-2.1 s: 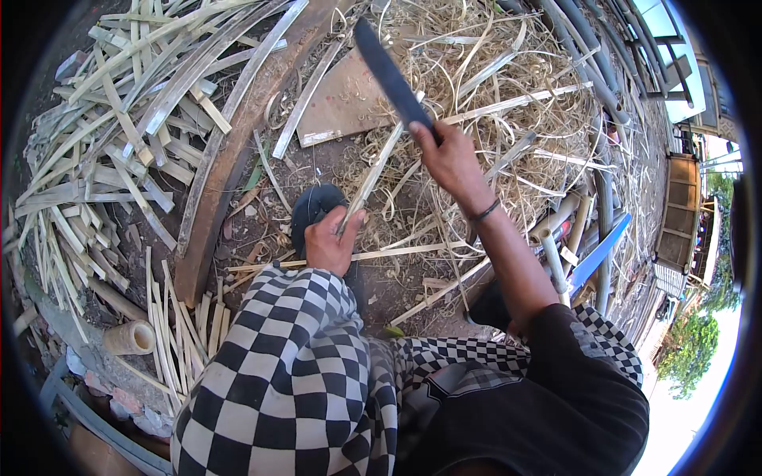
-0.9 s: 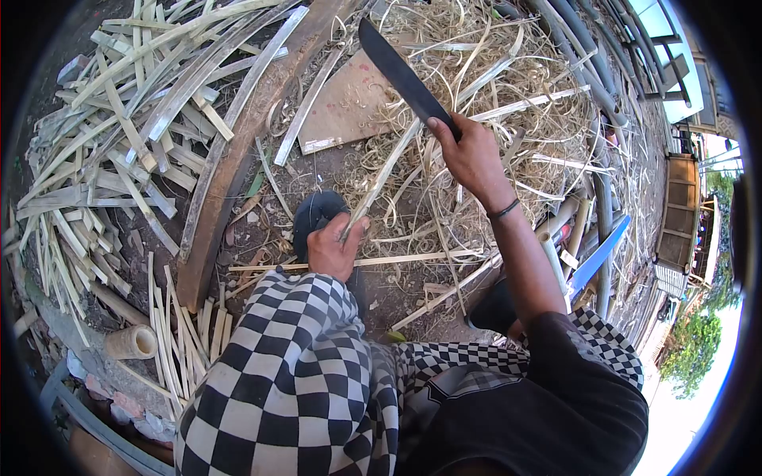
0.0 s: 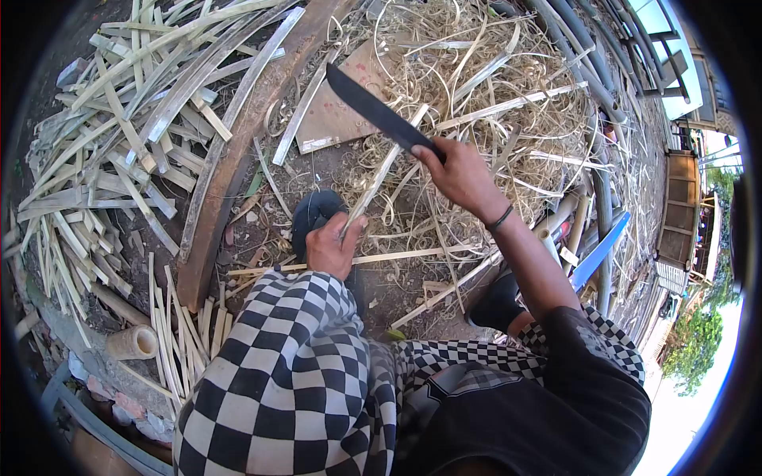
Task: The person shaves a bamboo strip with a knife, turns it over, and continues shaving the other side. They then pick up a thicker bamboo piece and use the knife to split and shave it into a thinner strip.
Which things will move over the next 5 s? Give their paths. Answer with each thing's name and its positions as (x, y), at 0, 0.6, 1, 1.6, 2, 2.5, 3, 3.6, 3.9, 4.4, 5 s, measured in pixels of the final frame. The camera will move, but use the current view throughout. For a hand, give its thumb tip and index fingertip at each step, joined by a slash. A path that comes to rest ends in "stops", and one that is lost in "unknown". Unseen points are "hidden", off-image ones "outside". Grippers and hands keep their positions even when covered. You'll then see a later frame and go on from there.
machete with black and metal handle: (413, 139) (394, 153) (418, 123) (396, 160) (386, 160) (367, 186) (359, 183) (426, 122) (653, 178) (697, 171) (725, 195)
long pale bamboo strip: (382, 174) (383, 171) (380, 172) (379, 175) (380, 174) (379, 172) (376, 170) (374, 165) (372, 156) (689, 145) hidden
left hand: (362, 214)/(350, 224) (361, 212)/(351, 225) (360, 212)/(350, 225) (359, 213)/(351, 222) (363, 211)/(350, 224) (361, 209)/(353, 219) (352, 216)/(347, 218) (355, 213)/(345, 211) (342, 202)/(350, 218) (269, 199)/(197, 287) unknown
right hand: (419, 141)/(431, 145) (400, 158)/(407, 166) (416, 132)/(426, 141) (406, 164)/(421, 172) (392, 164)/(405, 171) (376, 196)/(388, 194) (350, 192)/(380, 201) (407, 123)/(430, 169) (673, 138)/(632, 169) unknown

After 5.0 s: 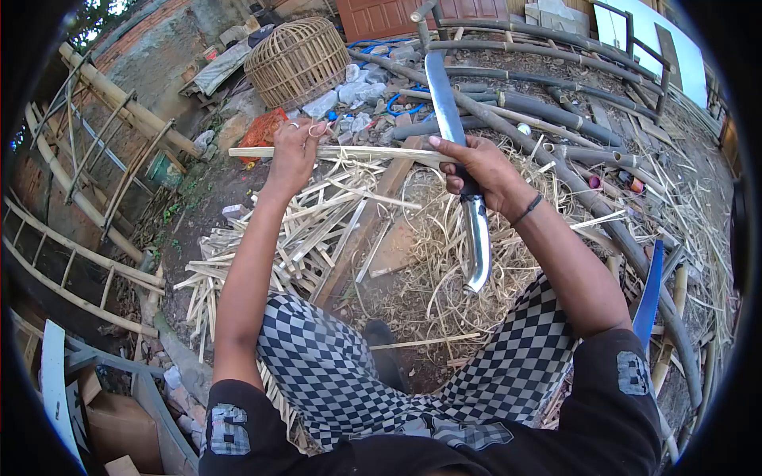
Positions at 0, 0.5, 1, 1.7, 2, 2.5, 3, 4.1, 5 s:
machete with black and metal handle: (460, 156) (476, 171) (453, 167) (419, 183) (421, 181) (420, 182) (420, 189) stops
long pale bamboo strip: (345, 152) (385, 170) (377, 160) (367, 137) (373, 129) (372, 123) (370, 116) (371, 112) (374, 110)
left hand: (323, 121)/(325, 128) (299, 188)/(291, 200) (368, 161)/(370, 178) (374, 142)/(379, 132) (378, 139)/(384, 122) (383, 143)/(383, 121) (382, 140)/(383, 115) (391, 155)/(382, 110) (395, 154)/(395, 122)
right hand: (431, 137)/(442, 147) (452, 159)/(462, 163) (432, 161)/(443, 163) (396, 180)/(403, 181) (399, 170)/(405, 176) (400, 170)/(407, 177) (401, 168)/(404, 180) stops

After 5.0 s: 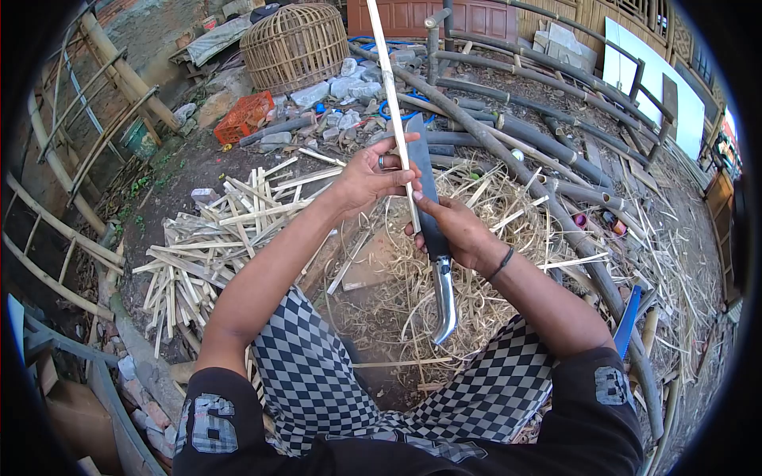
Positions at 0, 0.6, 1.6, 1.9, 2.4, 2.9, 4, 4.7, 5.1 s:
machete with black and metal handle: (430, 218) (427, 223) (424, 224) (428, 223) (433, 223) (434, 221) (444, 224) (441, 224) (434, 228)
long pale bamboo strip: (395, 117) (385, 118) (329, 233) (338, 215) (351, 166) (337, 91) (348, 83) (362, 100) (396, 125)
left hand: (413, 172)/(414, 134) (386, 145)/(399, 138) (329, 222)/(329, 214) (316, 176)/(322, 203) (317, 177)/(328, 191) (319, 150)/(319, 166) (344, 125)/(356, 110) (360, 126)/(372, 114) (389, 136)/(402, 135)
right hand: (416, 190)/(415, 205) (411, 198)/(413, 212) (408, 204)/(410, 212) (413, 203)/(414, 211) (418, 202)/(421, 208) (420, 201)/(423, 208) (430, 203)/(432, 209) (426, 204)/(429, 211) (408, 211)/(420, 218)

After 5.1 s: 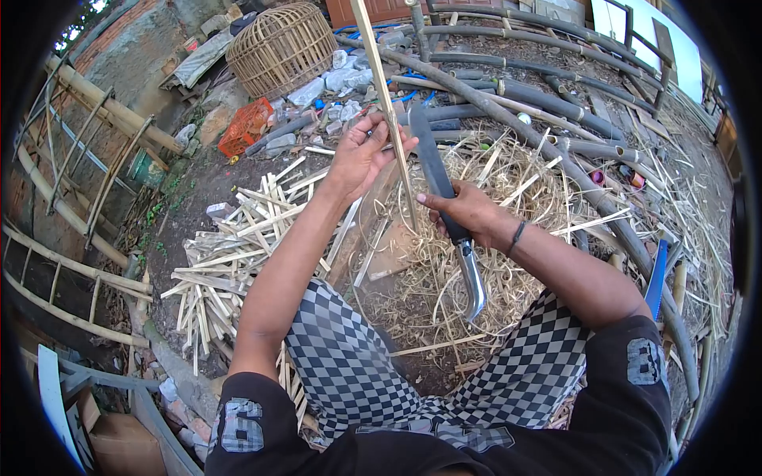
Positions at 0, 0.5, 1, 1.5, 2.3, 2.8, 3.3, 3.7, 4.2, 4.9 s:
machete with black and metal handle: (446, 207) (427, 185) (423, 200) (394, 172) (393, 166) (392, 165) (389, 165) (391, 156) (397, 161) (398, 211)
long pale bamboo strip: (388, 109) (366, 118) (330, 153) (365, 190) (393, 207) (393, 207) (391, 207) (389, 199) (385, 196) (366, 208)
left hand: (384, 121)/(396, 118) (337, 91)/(352, 79) (280, 111)/(284, 101) (360, 167)/(353, 159) (397, 194)/(400, 179) (394, 193)/(399, 183) (395, 190)/(396, 179) (397, 185)/(394, 174) (370, 155)/(354, 129) (351, 150)/(356, 137)
right hand: (417, 194)/(431, 198) (416, 209)/(433, 208) (413, 214)/(424, 200) (394, 174)/(397, 167) (396, 181)/(399, 171) (394, 182)/(401, 167) (392, 179)/(399, 167) (398, 181)/(403, 166) (401, 172)/(402, 160) (400, 217)/(404, 202)

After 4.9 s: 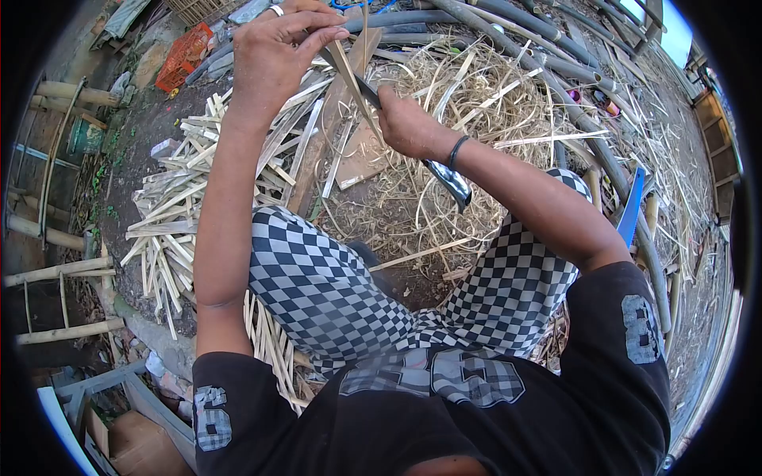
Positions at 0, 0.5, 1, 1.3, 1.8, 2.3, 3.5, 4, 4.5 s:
machete with black and metal handle: (381, 105) (379, 130) (384, 145) (360, 135) (369, 129) (401, 161) (417, 183) stops
long pale bamboo strip: (356, 94) (318, 104) (303, 106) (311, 97) (317, 102) (337, 101) (266, 108) (261, 58) (293, 123)
left hand: (337, 26)/(344, 11) (305, 44)/(301, 37) (271, 56)/(272, 54) (270, 67)/(268, 56) (255, 71)/(251, 63) (260, 60)/(255, 54) (141, 90)/(135, 84) (230, 54)/(254, 41) (338, 134)/(334, 122)
right hand: (384, 111)/(386, 96) (379, 133)/(383, 124) (383, 148)/(388, 142) (358, 144)/(365, 136) (375, 150)/(375, 139) (404, 172)/(405, 164) (391, 143)/(387, 144) (388, 130)/(377, 132) (405, 126)/(398, 114)

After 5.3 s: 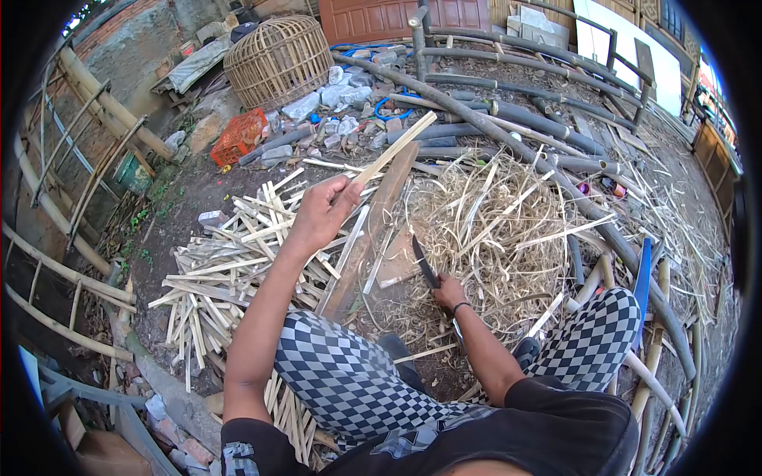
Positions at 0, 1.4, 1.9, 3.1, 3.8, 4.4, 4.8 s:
machete with black and metal handle: (433, 281) (500, 146) (481, 158) (498, 126) (465, 182) (454, 182) (453, 173)
long pale bamboo strip: (363, 177) (431, 231) (438, 219) (438, 212) (440, 206) (450, 212) (444, 214)
left hand: (358, 180)/(352, 200) (445, 194)/(447, 225) (449, 184)/(449, 213) (456, 186)/(452, 210) (452, 176)/(464, 190) (466, 177)/(466, 194) (463, 174)/(461, 189)
right hand: (434, 286)/(439, 277) (506, 143)/(505, 161) (489, 151)/(490, 163) (501, 120)/(504, 137) (480, 179)/(486, 172) (471, 183)/(483, 173) (474, 175)/(481, 166)

